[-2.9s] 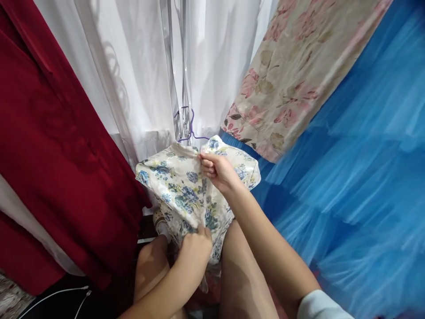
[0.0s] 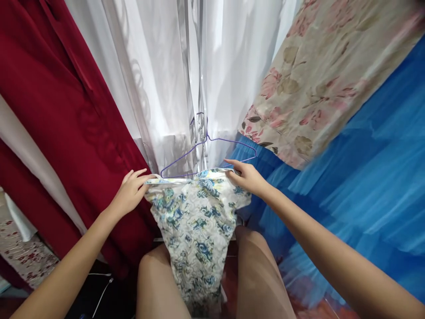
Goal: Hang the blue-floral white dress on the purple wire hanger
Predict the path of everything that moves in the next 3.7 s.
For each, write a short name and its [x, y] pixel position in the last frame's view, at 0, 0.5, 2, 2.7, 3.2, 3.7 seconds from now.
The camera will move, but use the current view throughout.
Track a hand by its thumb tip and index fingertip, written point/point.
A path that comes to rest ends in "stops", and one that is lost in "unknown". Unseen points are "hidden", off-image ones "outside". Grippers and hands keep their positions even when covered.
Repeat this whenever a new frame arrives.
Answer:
blue-floral white dress: [197, 226] [200, 204] [209, 208] [207, 208] [205, 208] [207, 202]
purple wire hanger: [209, 152] [210, 151] hidden hidden [206, 145] [216, 128]
left hand: [153, 184]/[159, 180] [163, 166]/[167, 163] unknown
right hand: [231, 173]/[225, 162] [227, 176]/[228, 181] [277, 178]/[282, 181] unknown

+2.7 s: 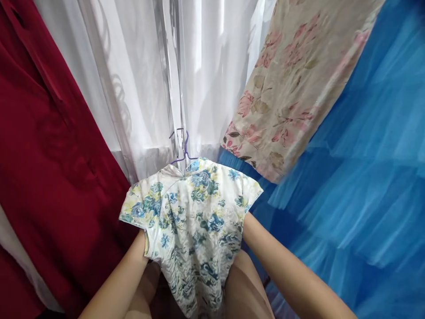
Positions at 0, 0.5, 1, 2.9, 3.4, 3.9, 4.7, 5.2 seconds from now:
blue-floral white dress: [185, 234] [183, 234] [186, 226] hidden hidden [169, 251] [178, 234] [172, 221]
purple wire hanger: hidden [182, 164] [196, 145] hidden [172, 172] stops

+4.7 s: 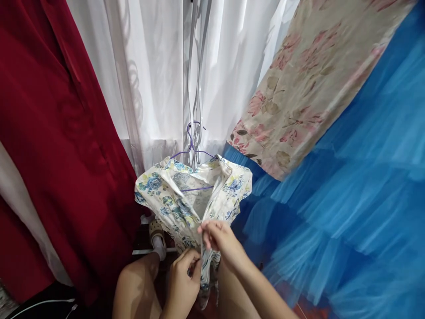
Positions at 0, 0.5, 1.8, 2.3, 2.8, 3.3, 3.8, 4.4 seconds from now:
blue-floral white dress: [189, 217] [190, 203] [207, 231] [215, 254] [226, 286] [205, 231] [193, 211] [196, 209]
left hand: [197, 262]/[201, 266] [191, 249]/[197, 245] [188, 215]/[192, 227] unknown
right hand: [202, 222]/[197, 234] [200, 171]/[194, 176] [209, 251]/[216, 257] unknown

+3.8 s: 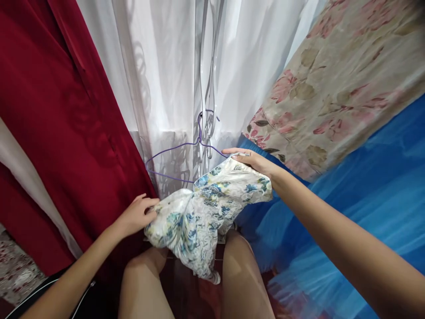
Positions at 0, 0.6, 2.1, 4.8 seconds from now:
blue-floral white dress: [203, 213] [206, 211] [214, 206] [187, 239]
purple wire hanger: [196, 159] [198, 155] [200, 150] [227, 167]
left hand: [157, 214]/[159, 215] [161, 160]/[156, 158] [177, 137]/[178, 133] unknown
right hand: [231, 159]/[222, 153] [234, 158]/[225, 155] [249, 169]/[244, 179] [275, 217]/[281, 174]

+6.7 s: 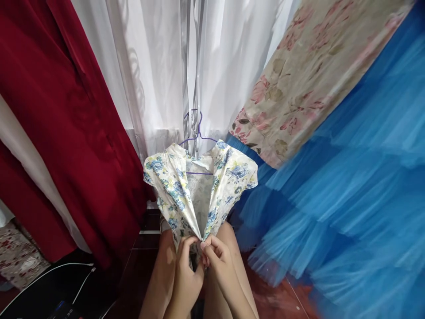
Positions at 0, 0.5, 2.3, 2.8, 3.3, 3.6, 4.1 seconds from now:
blue-floral white dress: [196, 217] [195, 207] [202, 195] [220, 198] [236, 224] [215, 247] [210, 273]
left hand: [201, 253]/[200, 242] [197, 246]/[200, 253] [148, 159]/[151, 162] [204, 194]/[206, 199] [239, 219]/[245, 226] [251, 240]/[258, 219] [183, 254]/[181, 261]
right hand: [203, 241]/[208, 256] [204, 235]/[209, 250] [208, 194]/[215, 200] [221, 213]/[221, 211] [235, 204]/[231, 197] [229, 215]/[217, 226] [221, 241]/[209, 243]

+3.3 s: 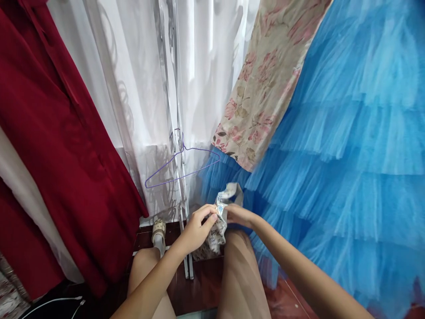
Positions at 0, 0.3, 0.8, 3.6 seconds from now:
blue-floral white dress: [219, 222] [202, 242] [200, 267] [191, 213]
left hand: [218, 214]/[223, 220] [226, 228]/[231, 212] [177, 256]/[176, 265] [145, 169]/[144, 169]
right hand: [219, 205]/[216, 200] [213, 215]/[204, 226] [206, 235]/[197, 240] [223, 161]/[211, 166]

